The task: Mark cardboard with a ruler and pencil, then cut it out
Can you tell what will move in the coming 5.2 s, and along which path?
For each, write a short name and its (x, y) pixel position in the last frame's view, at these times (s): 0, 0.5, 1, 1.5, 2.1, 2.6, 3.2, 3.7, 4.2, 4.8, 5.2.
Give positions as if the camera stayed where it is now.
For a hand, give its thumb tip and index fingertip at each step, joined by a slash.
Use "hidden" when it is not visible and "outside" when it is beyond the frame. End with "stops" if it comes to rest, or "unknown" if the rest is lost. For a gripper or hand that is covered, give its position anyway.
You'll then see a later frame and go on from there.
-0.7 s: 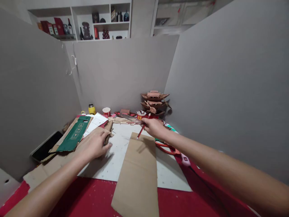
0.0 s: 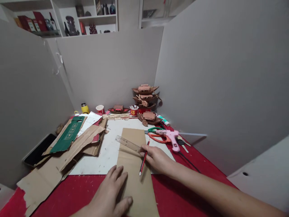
red pencil: (144, 159) (152, 165) (159, 171) (158, 139) (143, 146) (141, 147) (147, 155) (148, 153) (150, 149) (152, 147) (152, 150)
clear plastic ruler: (130, 145) (138, 146) (146, 149) (149, 115) (132, 138) (132, 140) (134, 148) (133, 147) (133, 147) (132, 143) (132, 144)
long tan cardboard strip: (135, 168) (138, 170) (137, 170) (137, 175) stops
left hand: (128, 201)/(128, 173) (127, 199)/(126, 172) (127, 176)/(126, 160) (132, 158)/(129, 142) (132, 166)/(131, 149) (132, 169)/(134, 150) (134, 192)/(137, 165) (133, 174)/(132, 150) (133, 172)/(131, 151) (134, 183)/(137, 163) (132, 175)/(135, 155)
right hand: (142, 154)/(141, 156) (148, 159)/(150, 164) (151, 162)/(154, 169) (150, 129)/(148, 127) (141, 144)/(137, 136) (139, 146)/(136, 136) (146, 151)/(139, 148) (144, 147)/(135, 141) (148, 146)/(141, 140) (148, 145)/(140, 139) (151, 146)/(140, 140)

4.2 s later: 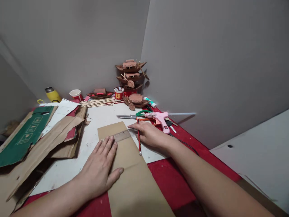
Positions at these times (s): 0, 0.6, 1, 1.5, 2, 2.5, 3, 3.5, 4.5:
red pencil: (139, 137) (141, 135) (141, 138) (140, 133) (141, 135) (144, 136) (147, 146) (146, 147) (140, 130)
clear plastic ruler: (120, 137) (118, 134) (118, 136) (119, 135) (121, 134) (124, 137) (126, 151) (126, 149) (115, 132)
left hand: (122, 170)/(118, 144) (125, 184)/(126, 157) (122, 174)/(123, 149) (116, 162)/(115, 140) (114, 156)/(114, 140) (113, 154)/(115, 142) (112, 156)/(117, 152) (111, 150)/(113, 146) (100, 135)/(100, 133)
right hand: (137, 134)/(128, 128) (137, 133)/(128, 127) (139, 133)/(127, 129) (137, 131)/(129, 124) (138, 133)/(130, 125) (141, 135)/(132, 128) (145, 149)/(136, 142) (145, 150)/(136, 143) (138, 127)/(136, 123)

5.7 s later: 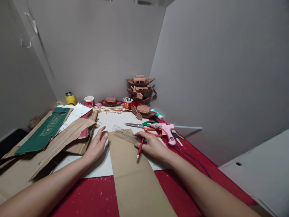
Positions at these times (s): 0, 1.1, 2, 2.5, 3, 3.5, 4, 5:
red pencil: (141, 145) (193, 188) (140, 143) (143, 144) (145, 145) (150, 118) (154, 126) (149, 129)
clear plastic ruler: (126, 134) (164, 156) (126, 139) stops
long tan cardboard strip: (131, 169) (135, 182) (132, 169) (133, 165) stops
left hand: (107, 133)/(106, 127) outside/(148, 184) (128, 178)/(122, 142) (129, 176)/(120, 142) (130, 178)/(121, 145) (130, 177)/(123, 146) (130, 176)/(125, 147) (131, 176)/(127, 146)
right hand: (136, 145)/(134, 138) (175, 176)/(174, 162) (136, 140)/(128, 137) (138, 139)/(131, 138) (138, 139)/(132, 139) (137, 110)/(128, 116) (144, 118)/(138, 125) (136, 123)/(133, 127)

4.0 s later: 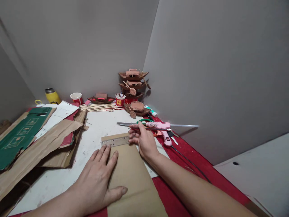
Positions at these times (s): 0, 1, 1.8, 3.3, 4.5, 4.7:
red pencil: (149, 128) (143, 131) (143, 131) (139, 122) (137, 122) (137, 122)
left hand: (123, 190)/(117, 153) (124, 190)/(120, 152) (124, 191)/(119, 152) (129, 173)/(123, 144) stops
right hand: (138, 119)/(131, 127) (129, 124)/(125, 129) (128, 124)/(125, 127) (130, 124)/(131, 130) (128, 127)/(129, 132) (128, 128)/(129, 132)

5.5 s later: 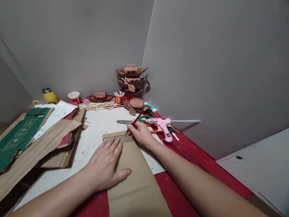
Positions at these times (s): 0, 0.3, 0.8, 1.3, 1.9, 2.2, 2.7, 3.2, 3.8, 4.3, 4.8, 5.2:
red pencil: (136, 119) (136, 120) (139, 124) (133, 128) (133, 129) (134, 129) (135, 128) (146, 117) (140, 119) (139, 120) stops
left hand: (130, 171)/(123, 143) (130, 171)/(123, 142) (130, 174)/(124, 147) (130, 175)/(123, 148) (128, 178)/(122, 148) (128, 180)/(122, 149) (128, 179)/(122, 149) (128, 175)/(124, 146) (132, 165)/(126, 146) (134, 165)/(128, 144) stops
right hand: (128, 125)/(129, 129) (127, 125)/(129, 129) (129, 124)/(128, 128) (128, 127)/(129, 130) (128, 128)/(129, 129) (128, 129)/(130, 129) (128, 129)/(129, 128) (134, 118)/(135, 126) (130, 121)/(133, 127) (129, 122)/(131, 128) stops

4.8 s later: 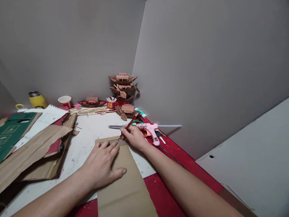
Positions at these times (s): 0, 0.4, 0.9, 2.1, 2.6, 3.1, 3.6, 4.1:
red pencil: (129, 124) (129, 125) (130, 125) (134, 144) (146, 157) (140, 162) stops
clear plastic ruler: (112, 143) (112, 143) (112, 143) (117, 162) (115, 162) stops
left hand: (125, 170)/(120, 148) (125, 171)/(120, 148) (126, 170)/(120, 148) (118, 188)/(121, 169) (121, 182)/(118, 167) stops
right hand: (120, 128)/(123, 135) (121, 128)/(122, 134) (121, 127)/(122, 133) (130, 142)/(126, 140) (133, 158)/(129, 148) (131, 159)/(126, 150) (128, 159)/(125, 152) (129, 159)/(124, 152)

